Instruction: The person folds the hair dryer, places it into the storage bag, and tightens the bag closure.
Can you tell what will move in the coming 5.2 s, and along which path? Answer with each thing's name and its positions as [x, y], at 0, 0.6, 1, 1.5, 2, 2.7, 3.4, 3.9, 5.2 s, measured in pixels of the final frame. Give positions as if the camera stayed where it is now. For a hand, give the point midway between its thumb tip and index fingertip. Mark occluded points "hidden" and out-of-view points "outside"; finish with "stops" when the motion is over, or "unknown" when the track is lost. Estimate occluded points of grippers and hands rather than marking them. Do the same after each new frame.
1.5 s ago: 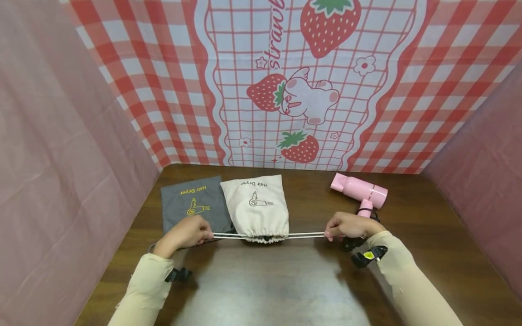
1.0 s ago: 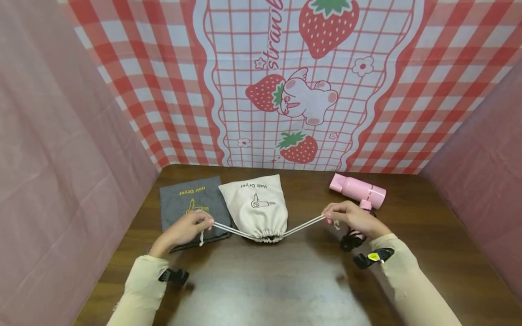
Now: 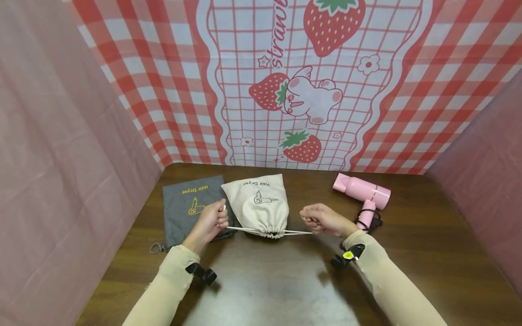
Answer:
cream drawstring bag: [260, 205] [262, 202] [282, 200] [306, 211] stops
left hand: [227, 205] [235, 196] [263, 183] [283, 199] [279, 207] [277, 201] [278, 202] [281, 198] [298, 197]
right hand: [310, 217] [319, 216] [337, 226] [358, 244] [350, 208] [338, 198] [333, 198] [337, 198] [379, 208]

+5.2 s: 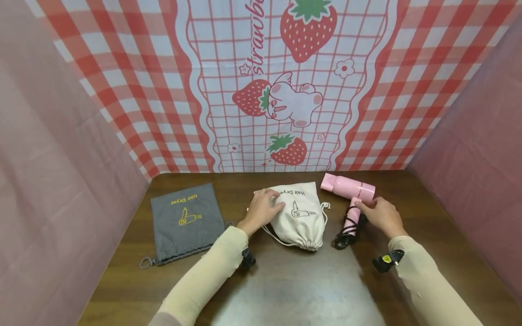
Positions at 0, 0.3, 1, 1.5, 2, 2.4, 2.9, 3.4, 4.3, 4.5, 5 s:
pink hair dryer: [355, 194] [355, 194] [355, 194] [354, 194] [353, 194] [349, 190] [336, 191] [326, 193] [313, 197] [311, 197] [308, 195]
right hand: [366, 204] [362, 215] [355, 212] [356, 214] [356, 213] [351, 209] [343, 212] [337, 216] [328, 218] [327, 219] [327, 213]

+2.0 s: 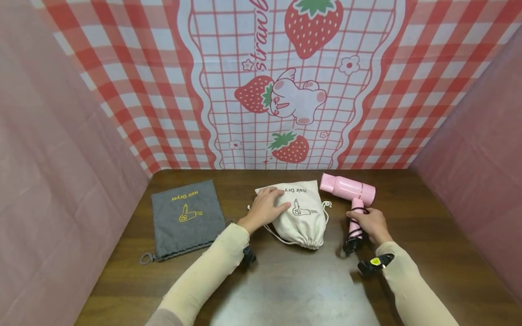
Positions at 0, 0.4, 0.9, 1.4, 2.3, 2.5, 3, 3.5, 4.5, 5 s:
pink hair dryer: [355, 193] [351, 189] [338, 190] [328, 192] [315, 195] [312, 195] [310, 194] [306, 193] [302, 194] [292, 193]
left hand: [291, 197] [292, 195] [291, 189] [289, 186] [292, 187] [293, 188] [290, 189] [288, 188] [282, 192] [273, 193]
right hand: [357, 212] [353, 208] [345, 211] [338, 215] [329, 217] [328, 218] [329, 212] [328, 219] [324, 214] [317, 211]

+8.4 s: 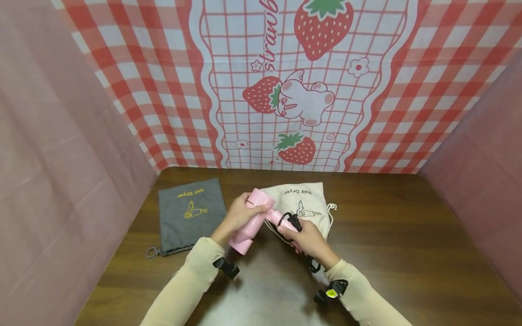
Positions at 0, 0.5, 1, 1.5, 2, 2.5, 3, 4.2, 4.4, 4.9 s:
left hand: [265, 200] [262, 196] [259, 194] [258, 192] [255, 189] [257, 188] [255, 190] stops
right hand: [288, 230] [282, 222] [282, 222] [283, 220] [282, 216] [281, 210] stops

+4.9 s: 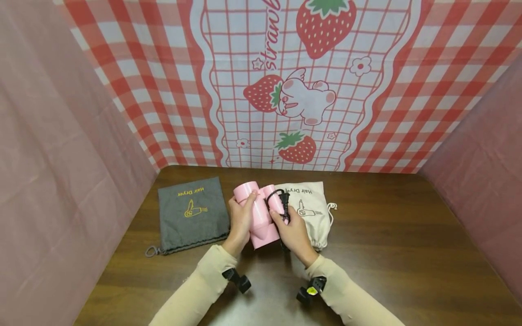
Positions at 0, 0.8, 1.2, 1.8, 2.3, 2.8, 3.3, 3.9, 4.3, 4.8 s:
pink hair dryer: [262, 209] [264, 212] [266, 212] [269, 213] stops
left hand: [253, 192] [260, 197] [258, 200] [242, 200] [232, 208] [220, 212] [206, 223] [202, 241] stops
right hand: [280, 211] [282, 212] [284, 212] [288, 212] stops

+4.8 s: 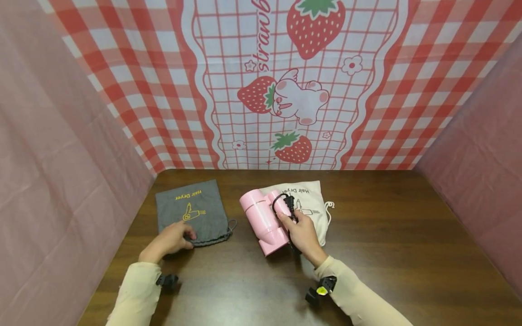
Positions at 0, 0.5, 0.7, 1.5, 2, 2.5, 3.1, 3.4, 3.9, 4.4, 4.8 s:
pink hair dryer: [268, 216] [268, 217] [268, 217] [267, 218] [265, 219] [262, 222] [256, 230] [256, 234] [256, 237] stops
gray drawstring bag: [192, 216] [192, 215] [192, 216] [193, 214] [197, 214] [200, 217] [205, 218] [209, 222] [211, 224] [215, 224] [220, 222]
left hand: [199, 244] [200, 242] [200, 240] [207, 227] [212, 220] [218, 216] [227, 207] [235, 209] [239, 212] [248, 209] [253, 209]
right hand: [287, 215] [287, 216] [287, 216] [286, 218] [283, 217] [280, 219] [274, 227] [271, 230] [270, 232] [267, 232] [264, 233]

